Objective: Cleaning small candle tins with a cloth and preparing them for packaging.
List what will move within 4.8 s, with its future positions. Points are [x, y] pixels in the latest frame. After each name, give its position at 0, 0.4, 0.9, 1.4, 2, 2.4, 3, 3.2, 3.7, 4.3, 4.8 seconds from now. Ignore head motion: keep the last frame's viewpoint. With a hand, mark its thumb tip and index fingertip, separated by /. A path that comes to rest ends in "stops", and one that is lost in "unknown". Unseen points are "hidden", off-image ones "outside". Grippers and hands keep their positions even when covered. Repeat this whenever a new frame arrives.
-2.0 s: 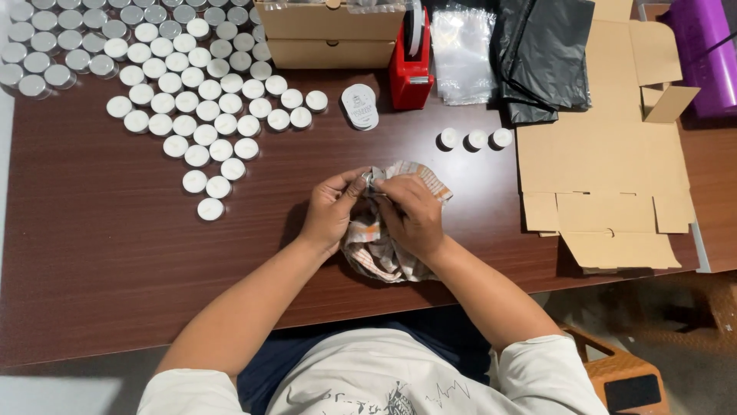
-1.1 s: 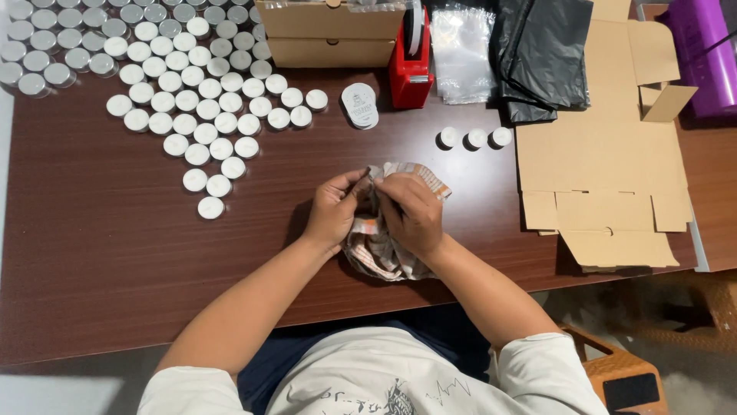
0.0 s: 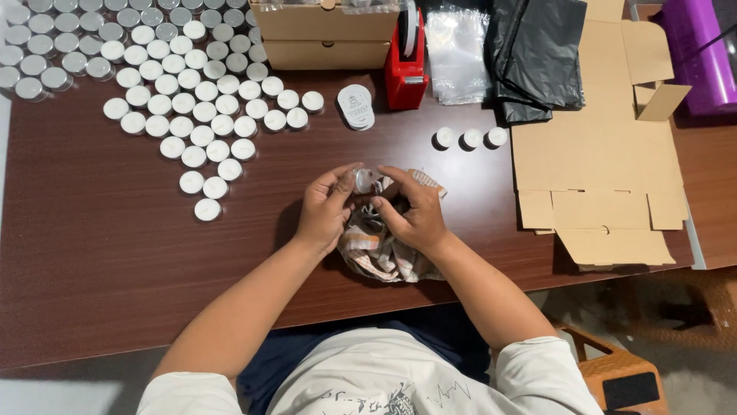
small white candle tin: [364, 181] [386, 184] [421, 138] stops
small white candle tin: [243, 149] [243, 149] [243, 149] [243, 149] [247, 153] [304, 148] [367, 179] [371, 179] [366, 178] stops
left hand: [354, 171]/[362, 164] [381, 190]/[379, 171] [395, 214]/[388, 191] [327, 179]/[322, 165] [253, 165]/[247, 159] [318, 161]/[306, 142] [369, 182]/[371, 166] [374, 185]/[375, 168] [363, 180]/[368, 166] [361, 177]/[367, 168] [358, 172]/[367, 169]
right hand: [377, 198]/[379, 169] [379, 193]/[383, 166] [418, 151]/[422, 133] [359, 218]/[357, 199] [403, 186]/[395, 184] [408, 183]/[402, 168] [380, 192]/[372, 181] [386, 176]/[378, 169] [373, 189]/[367, 185] [373, 182]/[366, 180] [370, 193]/[362, 192]

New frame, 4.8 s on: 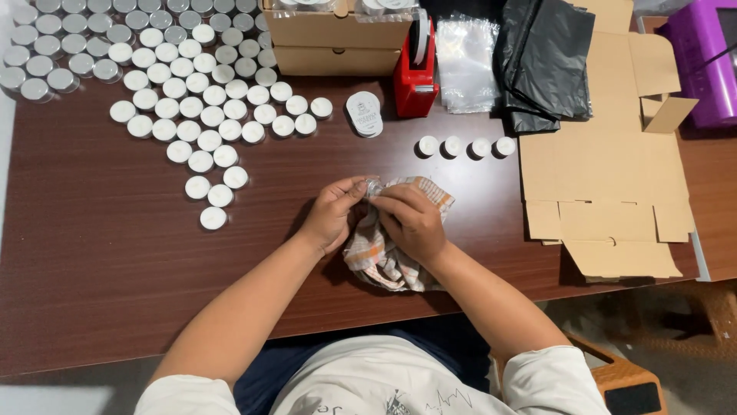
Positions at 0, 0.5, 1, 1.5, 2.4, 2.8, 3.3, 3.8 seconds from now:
right hand: [378, 202]/[370, 201] [385, 188]/[377, 187] [377, 203]/[370, 204] [388, 186]/[380, 186] [378, 201]/[371, 202] [379, 200]/[372, 202] [387, 186]/[379, 188] [375, 204]/[368, 206]

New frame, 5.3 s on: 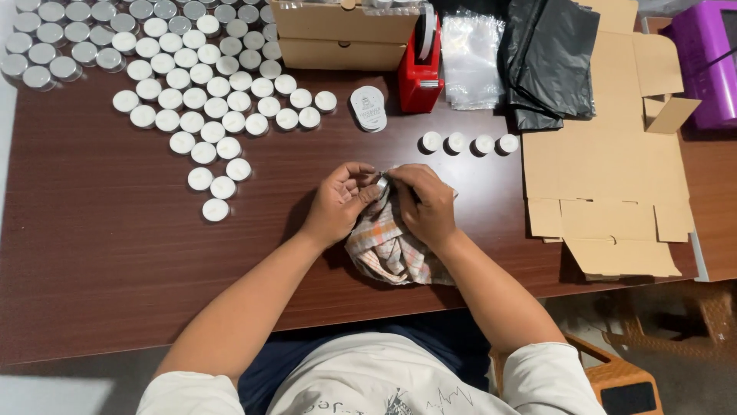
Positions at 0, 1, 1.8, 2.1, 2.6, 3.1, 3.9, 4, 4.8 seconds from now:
small white candle tin: [380, 183] [382, 184] [365, 172] [365, 172] [366, 173] [365, 171] [371, 182] [366, 184] [370, 178]
left hand: [377, 188]/[372, 170] [379, 189]/[375, 172] [364, 176]/[362, 157] [363, 174]/[362, 157] [364, 175]/[365, 160] [364, 172]/[363, 155] [377, 180]/[380, 166] [371, 177]/[375, 164] [374, 173]/[378, 160]
right hand: [400, 177]/[388, 173] [398, 178]/[387, 178] [371, 212]/[368, 186] [362, 219]/[363, 181] [364, 211]/[371, 166] [366, 211]/[374, 164] [361, 210]/[372, 157] [357, 226]/[368, 169] [361, 222]/[378, 159]

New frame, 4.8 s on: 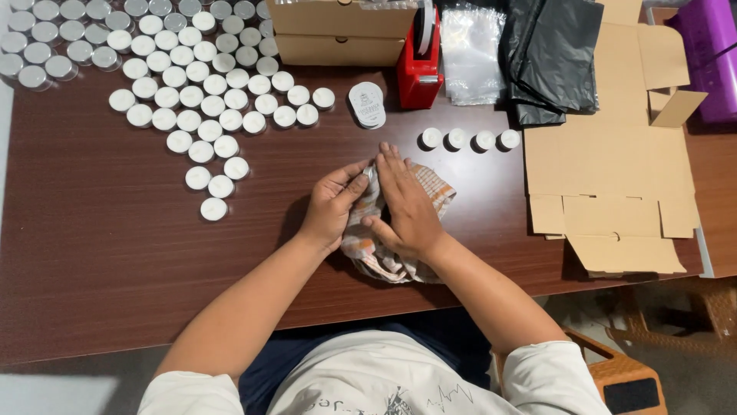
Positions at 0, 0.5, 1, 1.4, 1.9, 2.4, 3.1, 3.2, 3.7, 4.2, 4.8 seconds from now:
left hand: [372, 172]/[377, 159] [376, 184]/[382, 177] [369, 173]/[374, 159] [371, 173]/[377, 160] [379, 186]/[384, 192] [370, 179]/[377, 171] [374, 173]/[383, 167] [377, 179]/[384, 165] [376, 180]/[380, 188] [371, 174]/[377, 171] [363, 172]/[370, 163]
right hand: [359, 222]/[376, 157] [353, 226]/[371, 154] [355, 238]/[371, 164] [360, 221]/[379, 151] [357, 227]/[377, 151] [357, 238]/[377, 158] [356, 244]/[379, 161] [366, 218]/[390, 142] [356, 243]/[375, 156] [357, 245]/[373, 164] [383, 191]/[387, 157]

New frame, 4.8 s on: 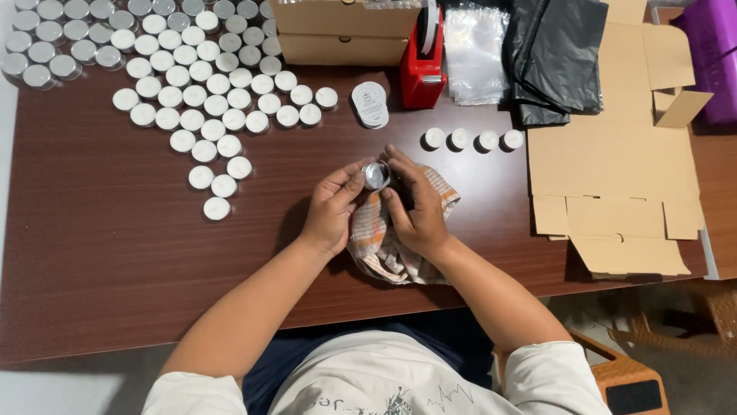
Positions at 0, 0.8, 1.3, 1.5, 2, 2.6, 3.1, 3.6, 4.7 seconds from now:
left hand: [366, 172]/[373, 162] [370, 177]/[375, 159] [378, 183]/[381, 165] [379, 181]/[382, 163] [378, 182]/[382, 164] [380, 181]/[381, 163] [386, 195]/[383, 165] stops
right hand: [385, 191]/[390, 157] [389, 189]/[382, 181] [399, 176]/[389, 169] [393, 184]/[386, 178] [389, 192]/[384, 185] [394, 182]/[389, 177] [400, 189]/[387, 189] [396, 192]/[383, 193] [383, 200]/[377, 175]

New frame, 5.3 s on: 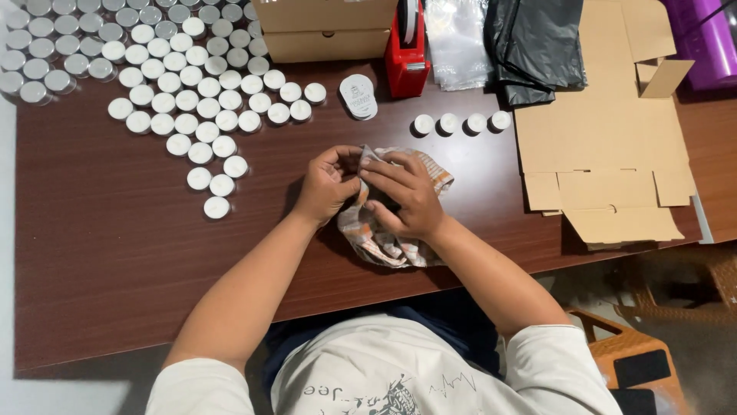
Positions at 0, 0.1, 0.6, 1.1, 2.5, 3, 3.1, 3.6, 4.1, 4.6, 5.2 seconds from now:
small white candle tin: [360, 168] [365, 163] [370, 149] [364, 150] [366, 152] [361, 155] [362, 147] [370, 153] [362, 147] stops
left hand: [371, 178]/[362, 150] [373, 171]/[364, 145] [370, 148]/[374, 133] [358, 146]/[369, 139] [357, 146]/[371, 147] [367, 153]/[369, 139] [358, 148]/[362, 134] [374, 154]/[376, 141] [362, 150]/[366, 135] stops
right hand: [365, 204]/[360, 175] [371, 188]/[366, 159] [382, 169]/[378, 141] [360, 197]/[362, 155] [360, 199]/[363, 155] [353, 199]/[365, 143] [352, 211]/[359, 156] [359, 192]/[373, 136] [357, 209]/[367, 149] [353, 220]/[364, 153] [358, 222]/[365, 158]

